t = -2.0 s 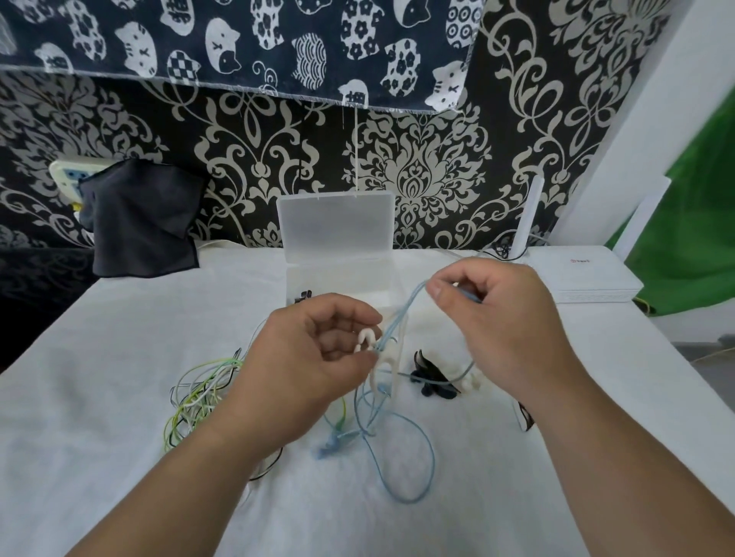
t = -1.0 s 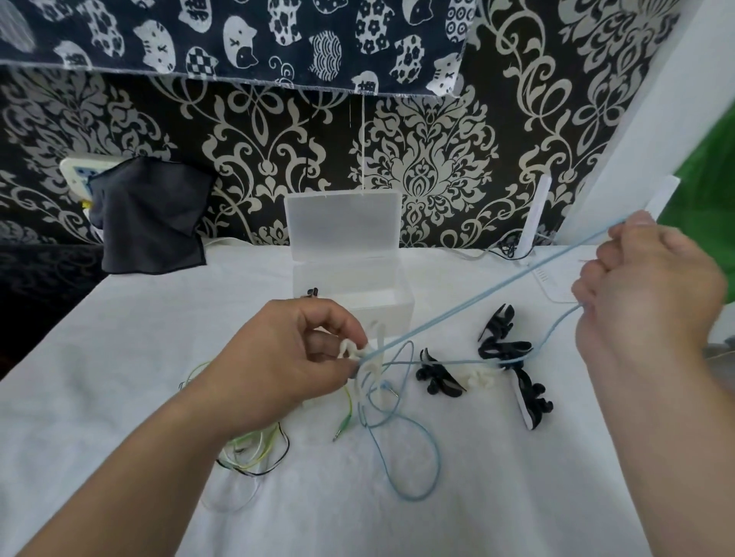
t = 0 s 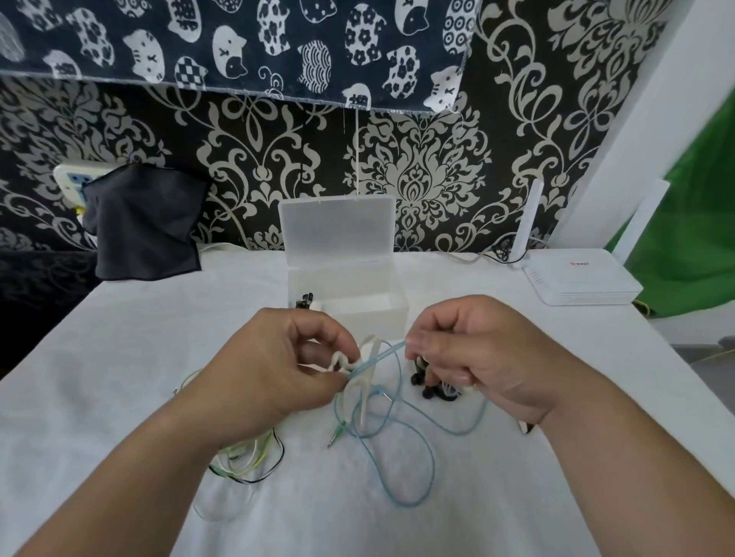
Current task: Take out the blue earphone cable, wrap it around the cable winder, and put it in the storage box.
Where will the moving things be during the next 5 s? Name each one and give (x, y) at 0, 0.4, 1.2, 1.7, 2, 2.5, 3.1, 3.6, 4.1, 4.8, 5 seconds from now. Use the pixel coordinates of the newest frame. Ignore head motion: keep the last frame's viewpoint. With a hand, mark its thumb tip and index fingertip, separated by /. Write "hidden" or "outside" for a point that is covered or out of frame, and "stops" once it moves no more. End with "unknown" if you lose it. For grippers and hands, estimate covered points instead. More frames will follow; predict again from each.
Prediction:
light blue earphone cable: (385, 400) (383, 396) (363, 421) (369, 402) (379, 385) (363, 399) (365, 394) (376, 364) (356, 354) (374, 385) (388, 380)
white cable winder: (356, 373) (369, 376) (337, 320) (338, 351) (374, 361) (349, 319) (354, 342) (367, 354) (331, 312) (355, 350) (377, 371)
left hand: (350, 385)/(361, 361) (363, 391)/(374, 361) (336, 327)/(332, 305) (341, 361)/(360, 344) (369, 379)/(375, 355) (356, 334)/(342, 303) (346, 357)/(359, 333) (363, 374)/(369, 346) (334, 324)/(326, 301) (345, 361)/(367, 344) (367, 382)/(384, 366)
right hand: (402, 345)/(410, 359) (401, 314)/(409, 334) (350, 358)/(350, 404) (366, 356)/(375, 379) (409, 285)/(414, 315) (362, 357)/(360, 398) (369, 365)/(376, 393) (406, 299)/(409, 329) (360, 358)/(356, 404) (393, 320)/(391, 334) (427, 283)/(420, 295)

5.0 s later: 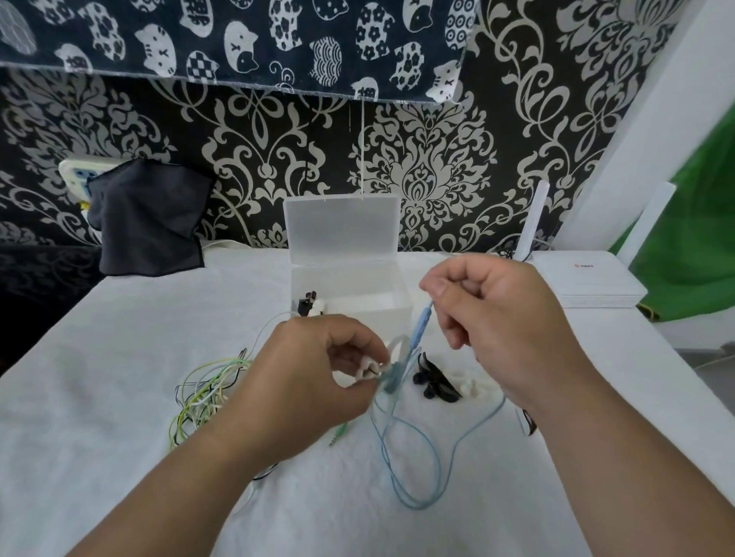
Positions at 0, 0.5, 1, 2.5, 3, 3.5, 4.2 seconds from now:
light blue earphone cable: (393, 379) (393, 355) (343, 317) (346, 317) (347, 315) (346, 319) (381, 367)
white cable winder: (381, 370) (386, 351) (332, 312) (336, 313) (340, 310) (336, 316) (370, 363)
left hand: (371, 380)/(388, 364) (376, 369)/(382, 343) (328, 323)/(330, 299) (332, 321)/(332, 299) (344, 324)/(335, 300) (332, 321)/(330, 306) (358, 370)/(381, 356)
right hand: (433, 283)/(426, 294) (398, 334)/(394, 350) (367, 356)/(362, 388) (386, 365)/(391, 402) (403, 352)/(400, 382) (374, 365)/(379, 401) (416, 312)/(418, 331)

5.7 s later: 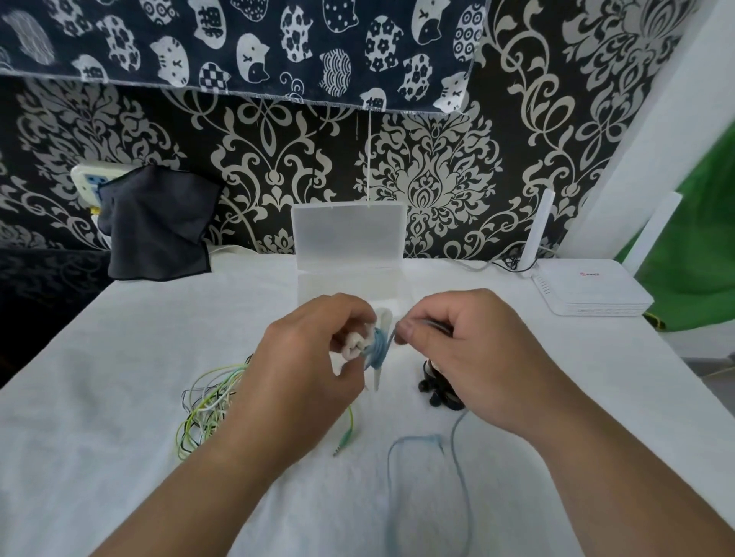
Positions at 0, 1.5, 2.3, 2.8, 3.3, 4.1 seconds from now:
light blue earphone cable: (377, 349) (366, 332) (391, 344) (352, 317) (369, 341) (402, 365)
white cable winder: (366, 347) (354, 331) (381, 339) (341, 315) (360, 340) (389, 359)
left hand: (356, 356)/(379, 321) (352, 338)/(354, 308) (375, 355)/(371, 312) (337, 328)/(332, 295) (350, 350)/(371, 322) (384, 380)/(386, 332)
right hand: (399, 321)/(402, 349) (365, 364)/(370, 399) (395, 329)/(390, 362) (378, 351)/(373, 395) (395, 317)/(394, 342) (415, 292)/(409, 338)

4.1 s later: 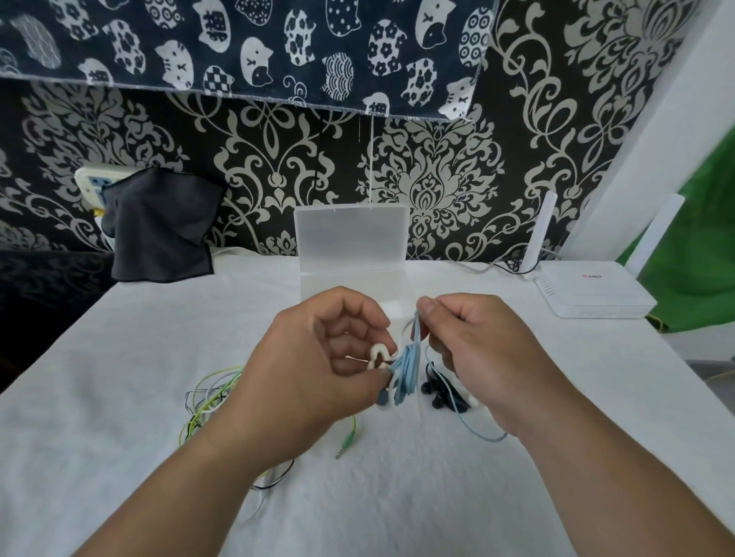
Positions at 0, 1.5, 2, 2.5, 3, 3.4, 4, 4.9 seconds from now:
light blue earphone cable: (405, 368) (350, 324) (384, 372) (405, 363) (357, 329) (372, 358) (401, 360) (378, 367)
white cable winder: (393, 362) (340, 321) (374, 366) (393, 357) (346, 325) (365, 353) (390, 356) (368, 363)
left hand: (388, 382)/(390, 334) (337, 329)/(347, 309) (363, 369)/(391, 359) (390, 374)/(389, 331) (345, 337)/(352, 305) (353, 361)/(385, 342) (387, 374)/(386, 329) (355, 372)/(385, 339)
right hand: (419, 294)/(413, 340) (376, 354)/(380, 398) (394, 333)/(394, 366) (409, 321)/(418, 358) (377, 375)/(379, 407) (386, 337)/(388, 378) (411, 323)/(406, 361) (390, 336)/(399, 375)

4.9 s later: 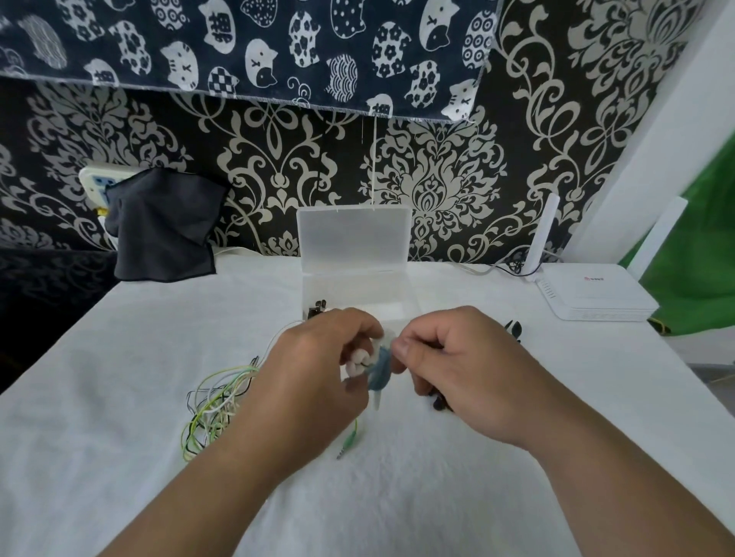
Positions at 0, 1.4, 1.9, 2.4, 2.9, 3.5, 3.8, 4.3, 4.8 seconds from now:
light blue earphone cable: (380, 369) (387, 396) (389, 357) (380, 329) (383, 330) (396, 338) (388, 334) (384, 332) (399, 322)
white cable winder: (370, 364) (390, 377) (397, 357) (370, 339) (374, 343) (383, 353) (374, 358) (369, 353) (394, 337)
left hand: (357, 374)/(387, 341) (353, 379)/(395, 367) (360, 338)/(379, 310) (397, 351)/(398, 306) (394, 351)/(399, 306) (376, 326)/(394, 315) (365, 319)/(378, 327) (356, 316)/(372, 316) (372, 328)/(380, 333)
right hand: (393, 338)/(401, 377) (405, 335)/(424, 371) (390, 324)/(405, 353) (406, 298)/(387, 359) (388, 322)/(394, 344) (386, 331)/(424, 339) (377, 350)/(409, 346) (375, 351)/(402, 349) (404, 341)/(414, 327)

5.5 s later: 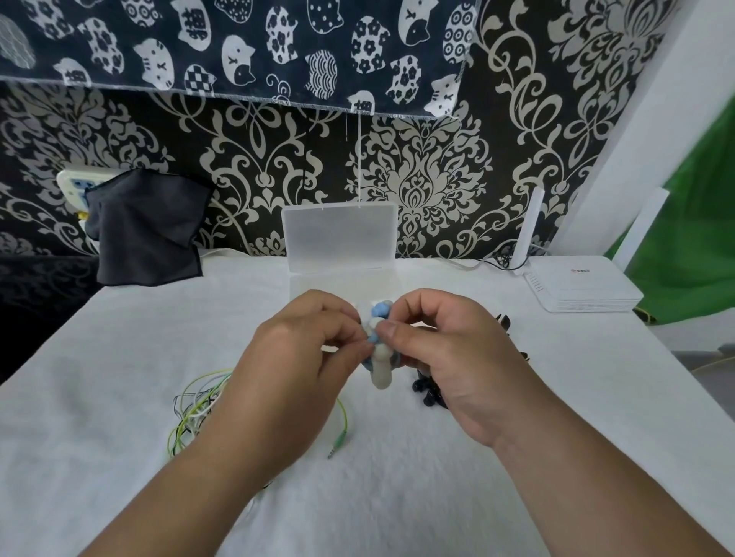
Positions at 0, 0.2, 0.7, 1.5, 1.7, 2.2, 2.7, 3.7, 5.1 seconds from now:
light blue earphone cable: (378, 334) (379, 330) (378, 344) (369, 324) (372, 321) (375, 317) (350, 323) (360, 333) (371, 325)
white cable winder: (380, 350) (380, 347) (381, 360) (368, 341) (370, 340) (380, 333) (366, 325) (374, 338) (376, 339)
left hand: (364, 341)/(368, 360) (362, 335)/(369, 349) (367, 338)/(370, 367) (353, 313)/(355, 352) (355, 315)/(356, 352) (382, 320)/(370, 330) (373, 338)/(361, 301) (390, 355)/(376, 322) (372, 337)/(362, 330)
right hand: (378, 326)/(387, 335) (383, 325)/(387, 332) (382, 348)/(386, 342) (366, 349)/(377, 340) (373, 338)/(378, 334) (395, 322)/(391, 322) (386, 324)/(383, 340) (388, 350)/(385, 359) (387, 330)/(393, 326)

